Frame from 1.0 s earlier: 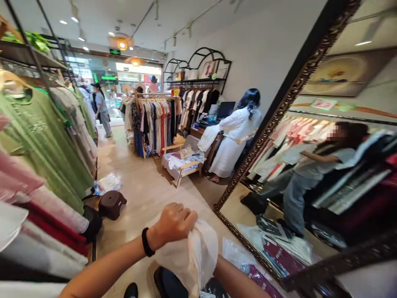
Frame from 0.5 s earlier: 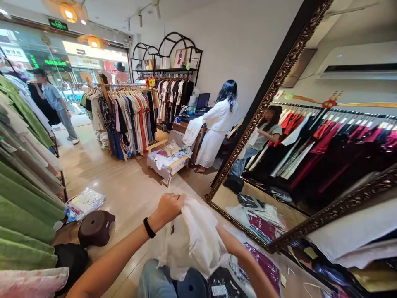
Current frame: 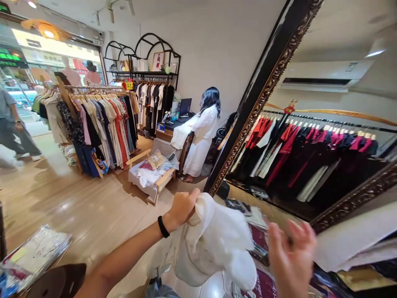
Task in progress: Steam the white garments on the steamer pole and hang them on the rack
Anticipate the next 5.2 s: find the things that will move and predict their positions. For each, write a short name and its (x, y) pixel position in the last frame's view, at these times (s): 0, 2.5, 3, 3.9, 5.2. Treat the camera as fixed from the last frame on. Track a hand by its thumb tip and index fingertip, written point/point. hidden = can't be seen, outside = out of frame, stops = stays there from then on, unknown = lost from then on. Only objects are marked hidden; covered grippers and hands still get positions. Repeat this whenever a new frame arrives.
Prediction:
white embroidered cropped jacket: (212, 240) hidden (204, 181) (200, 181) hidden
wooden hanger: hidden (234, 132) (234, 132) (233, 142) hidden
right hand: (265, 225)/(297, 216) (226, 139)/(228, 140) (226, 141)/(228, 142) (237, 156)/(238, 163) unknown

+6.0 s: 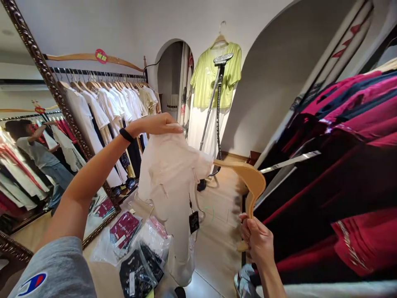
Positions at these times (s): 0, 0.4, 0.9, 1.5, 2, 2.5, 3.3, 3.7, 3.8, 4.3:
white embroidered cropped jacket: (172, 182) (206, 142) (216, 126) (201, 118) (209, 109) (218, 104) stops
wooden hanger: (249, 175) (249, 139) (233, 115) (223, 98) (210, 94) (221, 80) stops
black handheld steamer head: (223, 60) (223, 60) (223, 60) (223, 60) (223, 60) (223, 60) (223, 60) (223, 60) (232, 61) (234, 56)
left hand: (186, 133)/(169, 137) (217, 114)/(203, 117) (221, 110)/(216, 112) (207, 96)/(203, 97) (198, 98)/(196, 100) (208, 88)/(207, 91) stops
right hand: (247, 217)/(239, 218) (244, 165)/(239, 168) (239, 134)/(232, 139) (211, 127)/(208, 130) (227, 98)/(224, 101) (231, 89)/(232, 91) (238, 83)/(235, 89) unknown

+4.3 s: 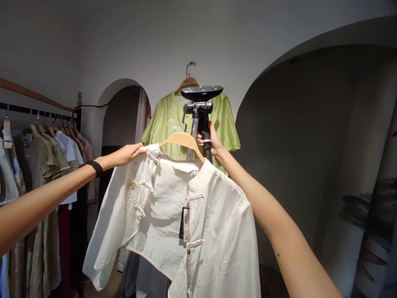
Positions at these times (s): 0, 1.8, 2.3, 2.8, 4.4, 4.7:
white embroidered cropped jacket: (171, 211) (176, 205) (166, 215) (163, 209) hidden (151, 208)
wooden hanger: (182, 139) (185, 139) (181, 140) (170, 139) stops
black handheld steamer head: (202, 94) hidden hidden outside outside outside
left hand: (146, 149)/(138, 154) (135, 151)/(134, 156) (162, 176)/(163, 173) (139, 230)/(133, 207) unknown

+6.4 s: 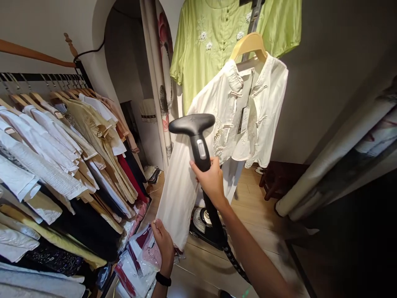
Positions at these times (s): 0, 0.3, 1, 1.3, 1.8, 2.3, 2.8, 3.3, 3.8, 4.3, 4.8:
black handheld steamer head: (193, 127) (198, 128) (181, 199) (178, 203) (178, 168) (202, 110) (190, 164) (181, 201) (180, 178) (194, 138) (185, 195)
right hand: (191, 162)/(205, 162) (196, 163)/(209, 164) (188, 236)/(198, 235) (185, 240)/(194, 238) (184, 201)/(194, 199) (200, 149)/(215, 149) (194, 196)/(205, 196) (188, 237)/(197, 237) (185, 212)/(195, 211) (194, 174)/(207, 174) (188, 229)/(198, 230)

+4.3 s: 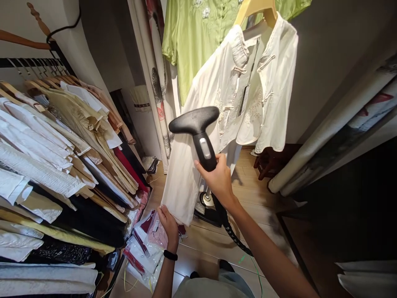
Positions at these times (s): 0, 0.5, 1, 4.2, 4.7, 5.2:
white embroidered cropped jacket: (239, 87) (239, 90) (237, 93) (251, 94) (246, 96) (262, 96)
black handheld steamer head: (195, 123) (187, 183) (186, 192) (194, 124) (200, 156) (239, 86)
left hand: (164, 204)/(167, 212) (165, 198)/(167, 203) (160, 198)/(162, 204) (144, 189)/(146, 189) (145, 186)/(147, 187) (208, 181)/(203, 178)
right hand: (197, 162)/(210, 160) (193, 215)/(202, 215) (194, 225)/(202, 223) (201, 150)/(210, 148) (216, 178)/(219, 176) (245, 128)/(253, 124)

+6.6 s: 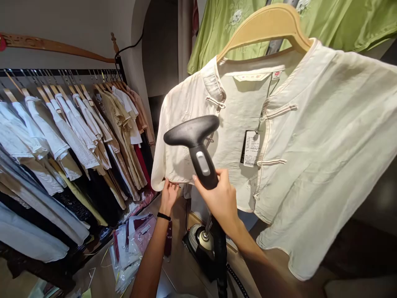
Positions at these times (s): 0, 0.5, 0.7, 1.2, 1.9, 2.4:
white embroidered cropped jacket: (239, 137) (242, 146) (242, 145) (249, 145) (241, 139) (243, 139)
black handheld steamer head: (193, 133) (186, 158) (186, 173) (214, 128) (202, 170) (208, 185)
left hand: (167, 179)/(170, 178) (174, 192)/(173, 191) (173, 193)/(172, 193) (164, 188)/(174, 185) (168, 188)/(173, 186) (175, 188)/(174, 188)
right hand: (195, 177)/(210, 175) (189, 187)/(198, 185) (191, 203)/(199, 203) (208, 174)/(224, 173) (203, 199)/(212, 200) (213, 218)/(223, 220)

